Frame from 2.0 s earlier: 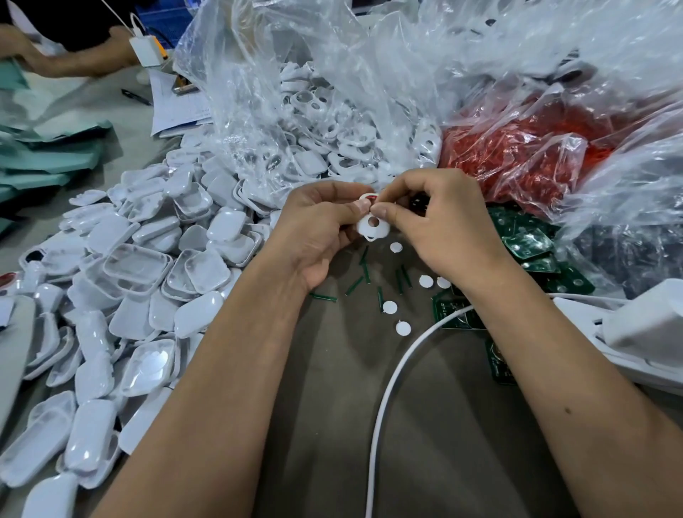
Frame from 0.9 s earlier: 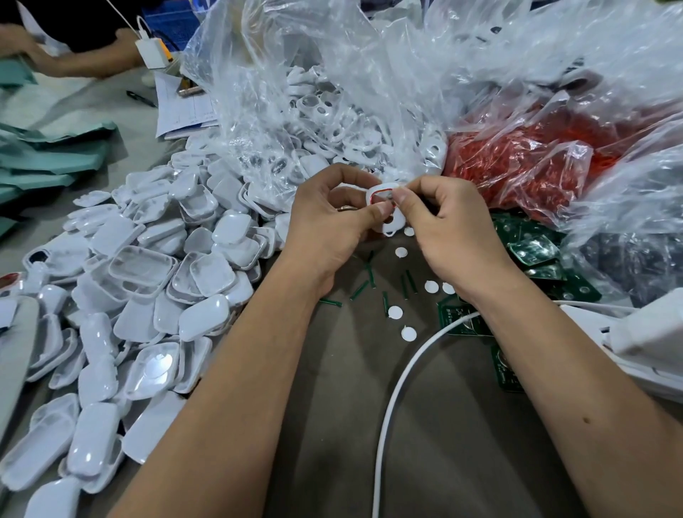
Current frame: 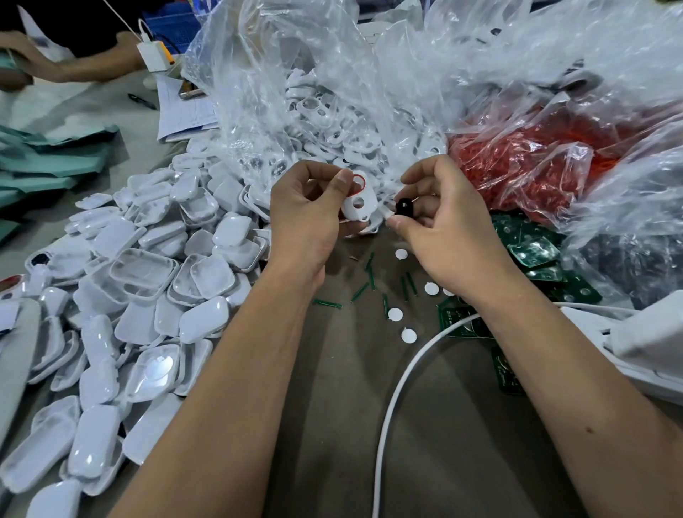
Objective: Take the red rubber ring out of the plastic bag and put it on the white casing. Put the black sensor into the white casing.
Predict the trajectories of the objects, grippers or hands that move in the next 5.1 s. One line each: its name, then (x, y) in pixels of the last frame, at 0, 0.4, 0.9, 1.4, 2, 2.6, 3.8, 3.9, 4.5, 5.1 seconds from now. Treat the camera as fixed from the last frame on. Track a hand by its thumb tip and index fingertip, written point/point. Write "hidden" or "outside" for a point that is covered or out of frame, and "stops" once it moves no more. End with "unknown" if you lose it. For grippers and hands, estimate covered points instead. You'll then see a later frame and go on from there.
white plastic casing with holes: (359, 199) (362, 197) (388, 208) (387, 216) (387, 208) (386, 190) (364, 203) (365, 205) (376, 210) (391, 209)
red rubber ring: (355, 184) (358, 184) (391, 196) (395, 208) (395, 202) hidden hidden hidden hidden hidden
black sensor: (404, 207) (407, 201) (410, 188) (395, 209) (395, 202) hidden (361, 213) (362, 214) (368, 216) (381, 212)
small white round disc: (401, 254) (401, 254) (401, 254) (401, 254) (401, 254) (401, 254) hidden hidden (403, 201) (417, 195)
left hand: (347, 175)/(345, 182) (348, 172)/(347, 182) (382, 213)/(378, 191) (383, 219)/(385, 202) (379, 213)/(384, 190) (379, 178)/(383, 177) (362, 217)/(367, 197) (362, 217)/(365, 196) (364, 221)/(374, 198) (380, 218)/(393, 191)
right hand: (389, 217)/(403, 183) (384, 212)/(403, 190) (413, 199)/(411, 185) (392, 208)/(399, 201) (401, 202)/(402, 182) (390, 198)/(386, 162) (392, 254)/(411, 254) (392, 253)/(411, 255) (408, 208)/(403, 200) (415, 192)/(419, 187)

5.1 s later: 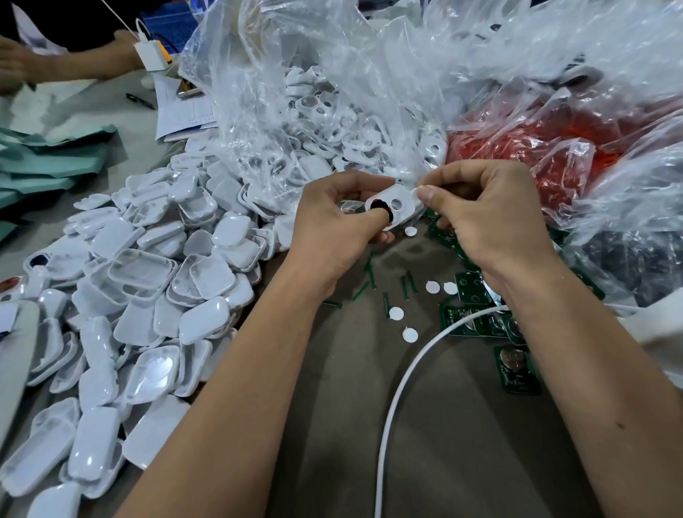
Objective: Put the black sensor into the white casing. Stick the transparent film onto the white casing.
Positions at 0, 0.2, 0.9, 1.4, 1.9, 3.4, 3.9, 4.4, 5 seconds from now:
white plastic casing with holes: (392, 207) (396, 207) (397, 204) (401, 206) (403, 210) (404, 256) stops
black sensor: (381, 210) (390, 212) (392, 210) (393, 212) (396, 216) (394, 258) stops
left hand: (380, 216)/(393, 189) (392, 214)/(399, 188) (393, 216)/(400, 189) (392, 220)/(404, 191) (395, 223)/(404, 198) (385, 227)/(396, 216) (376, 218)/(400, 210) (374, 219)/(397, 210) (376, 177)/(385, 190)
right hand: (416, 189)/(419, 185) (408, 189)/(410, 189) (410, 199)/(409, 194) (405, 203)/(420, 186) (405, 206)/(415, 190) (421, 99)/(436, 110) (444, 109)/(453, 99) (455, 96)/(458, 88) (406, 177)/(404, 184)

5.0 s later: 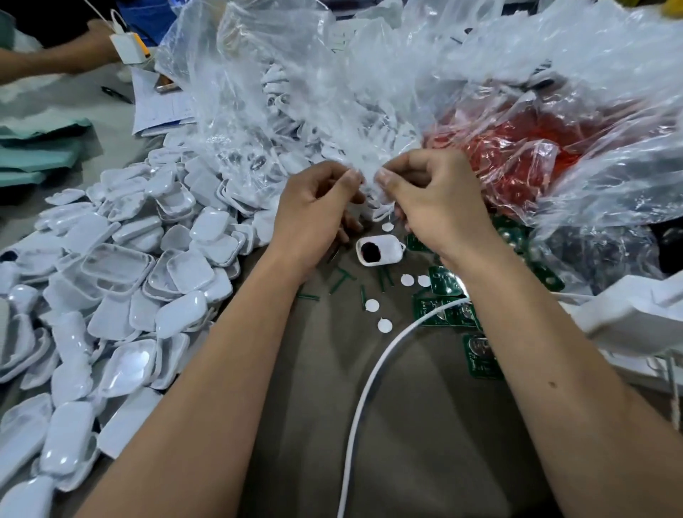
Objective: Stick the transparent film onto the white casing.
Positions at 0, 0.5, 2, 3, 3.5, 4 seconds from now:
transparent film: (372, 184) (380, 204) (383, 203) (375, 247) stops
left hand: (352, 174)/(361, 186) (364, 207)/(367, 207) (363, 215)/(363, 195) (374, 277)/(377, 232) stops
right hand: (382, 174)/(379, 180) (387, 197)/(390, 202) (394, 201)/(397, 197) (380, 232)/(380, 234) (370, 250)/(380, 240) (366, 233)/(389, 215)

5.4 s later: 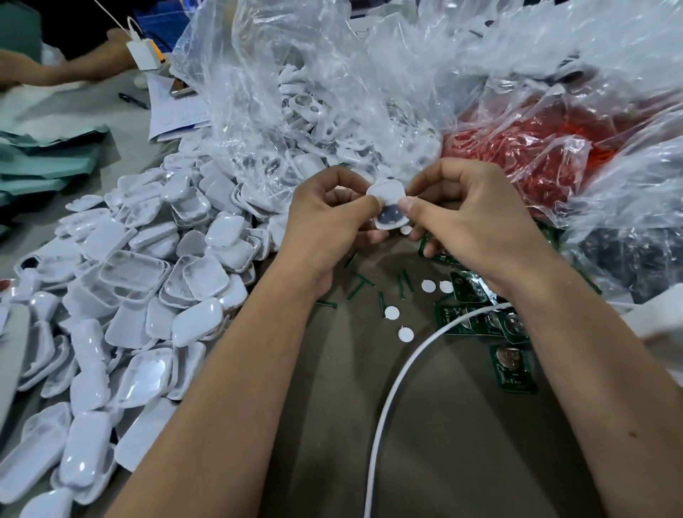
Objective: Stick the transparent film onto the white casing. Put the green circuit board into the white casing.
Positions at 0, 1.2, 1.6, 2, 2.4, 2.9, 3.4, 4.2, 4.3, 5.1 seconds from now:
white plastic casing with holes: (388, 204) (393, 180) (374, 162) (377, 164) (387, 179) (383, 224) (383, 252) stops
black sensor: (391, 214) (402, 188) (382, 169) (384, 176) (397, 184) (394, 225) (393, 251) hidden hidden (393, 252)
transparent film: (388, 205) (394, 180) (375, 161) (377, 165) (388, 178) (384, 224) (384, 252) stops
green circuit board: hidden hidden hidden hidden hidden hidden hidden (434, 246) (434, 246) (415, 204)
left hand: (380, 206)/(372, 200) (386, 197)/(398, 155) (361, 165)/(385, 140) (365, 173)/(388, 143) (380, 202)/(391, 153) (318, 157)/(322, 141) (374, 219)/(374, 214) (391, 251)/(392, 243) (390, 252)/(391, 242) (371, 203)/(373, 198)
right hand: (402, 202)/(408, 198) (383, 198)/(396, 166) (380, 196)/(388, 158) (380, 196)/(387, 169) (384, 203)/(405, 138) (383, 248)/(386, 187) (387, 270)/(379, 220) (412, 262)/(425, 244) (413, 262)/(427, 244) (408, 214)/(402, 190)

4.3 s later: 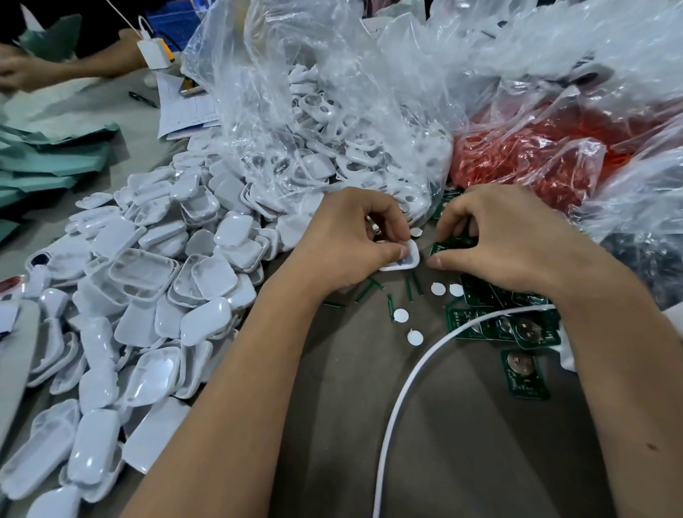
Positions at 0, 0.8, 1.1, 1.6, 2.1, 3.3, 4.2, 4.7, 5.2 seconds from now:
green circuit board: (444, 249) (425, 206) (416, 208) (414, 193) (416, 204) (414, 218) (416, 201) (408, 214) (414, 212)
left hand: (399, 254)/(401, 244) (381, 204)/(384, 200) (388, 204)/(393, 199) (395, 204)/(398, 196) (402, 200)/(404, 197) (419, 221)/(410, 207) (415, 202)/(411, 192) (415, 216)/(410, 203) (419, 214)/(409, 203)
right hand: (422, 264)/(437, 246) (418, 216)/(413, 191) (411, 221)/(418, 190) (409, 200)/(421, 178) (424, 173)/(427, 194) (424, 186)/(440, 215) (428, 167)/(438, 213) (424, 188)/(451, 226) (422, 183)/(462, 222)

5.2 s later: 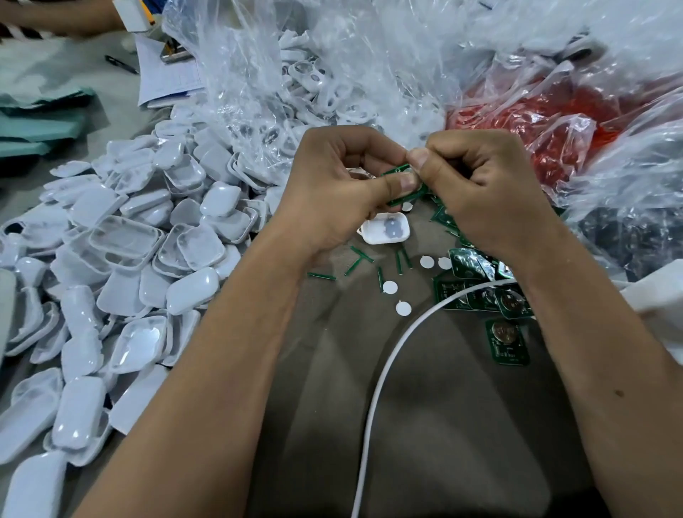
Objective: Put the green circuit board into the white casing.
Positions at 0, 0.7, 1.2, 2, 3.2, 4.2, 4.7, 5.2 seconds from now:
green circuit board: (406, 184) (394, 202) (402, 191) (381, 193) (376, 204) (367, 202) (375, 183) (381, 175)
left hand: (410, 186)/(401, 174) (403, 203)/(390, 188) (409, 188)/(398, 180) (388, 199)/(378, 184) (381, 218)/(374, 200) (379, 209)/(372, 198) (383, 179)/(379, 172) (382, 171)/(389, 162)
right hand: (414, 154)/(453, 195) (402, 165)/(443, 208) (416, 143)/(446, 196) (399, 187)/(409, 213) (374, 228)/(415, 231) (369, 220)/(413, 228) (394, 166)/(398, 202) (398, 154)/(405, 195)

